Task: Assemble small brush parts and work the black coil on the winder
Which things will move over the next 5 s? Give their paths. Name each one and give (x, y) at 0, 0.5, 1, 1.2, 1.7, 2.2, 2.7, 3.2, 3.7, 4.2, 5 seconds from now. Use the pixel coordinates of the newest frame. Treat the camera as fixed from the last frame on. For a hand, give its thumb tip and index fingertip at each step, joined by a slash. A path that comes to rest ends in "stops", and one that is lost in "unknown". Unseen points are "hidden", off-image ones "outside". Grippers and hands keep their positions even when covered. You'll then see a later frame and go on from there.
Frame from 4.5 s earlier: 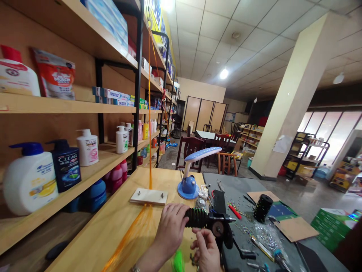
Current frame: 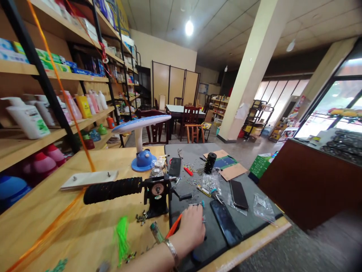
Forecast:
small orange brush part with thin wires: hidden (204, 219) outside outside outside outside outside outside outside outside outside
left hand: (201, 224)/(202, 214) (197, 222)/(201, 222) outside outside outside outside outside outside outside outside outside

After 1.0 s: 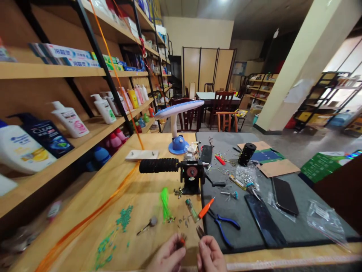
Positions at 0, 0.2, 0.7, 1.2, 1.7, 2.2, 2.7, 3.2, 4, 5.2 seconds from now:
small orange brush part with thin wires: (183, 240) (179, 248) (177, 257) (176, 256) (170, 262) (172, 265) (171, 259) (165, 259) (161, 263) outside
left hand: (186, 249)/(186, 247) (181, 255)/(181, 257) (182, 259)/(175, 266) (182, 256)/(181, 261) (175, 265)/(175, 265) (180, 268)/outside (176, 260)/(175, 270) (169, 260)/(171, 264) (164, 264)/(167, 266) outside

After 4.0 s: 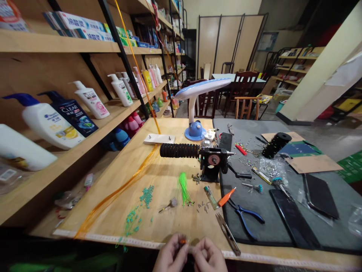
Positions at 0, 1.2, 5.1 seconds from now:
small orange brush part with thin wires: (183, 241) (186, 251) (267, 205)
left hand: (187, 245)/(189, 244) (189, 252)/(188, 260) (274, 169)/(271, 166)
right hand: (194, 244)/(197, 255) (198, 237)/(197, 245) unknown

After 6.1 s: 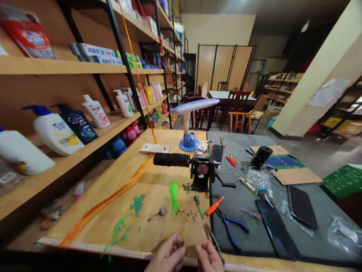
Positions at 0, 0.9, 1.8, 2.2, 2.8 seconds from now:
left hand: (187, 244)/(181, 250) (183, 249)/(178, 259) (176, 246)/(174, 254) (175, 246)/(172, 255) (176, 250)/(174, 258)
right hand: (198, 245)/(195, 250) (184, 246)/(183, 252) (182, 247)/(183, 259) (178, 251)/(181, 264) (180, 248)/(178, 260)

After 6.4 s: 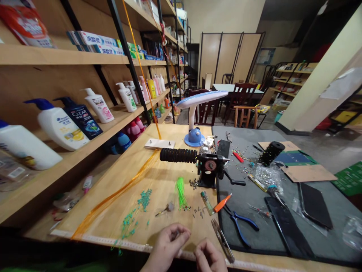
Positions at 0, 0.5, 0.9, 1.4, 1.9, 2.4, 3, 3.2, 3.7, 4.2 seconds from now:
left hand: (190, 231)/(189, 235) (192, 230)/(187, 240) (194, 236)/(191, 244) (189, 218)/(192, 219) (191, 219)/(193, 220) (192, 218)/(197, 219) (192, 226)/(188, 233) (192, 228)/(187, 229) stops

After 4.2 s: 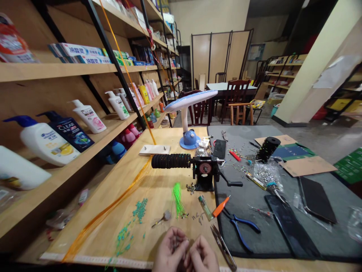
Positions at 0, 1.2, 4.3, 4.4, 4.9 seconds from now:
left hand: (187, 238)/(182, 239) (186, 240)/(185, 242) (179, 245)/(177, 252) (180, 249)/(178, 259) (183, 252)/(180, 266)
right hand: (188, 241)/(191, 254) (191, 241)/(190, 251) (192, 250)/(192, 260) (191, 248)/(191, 260) (188, 250)/(186, 260)

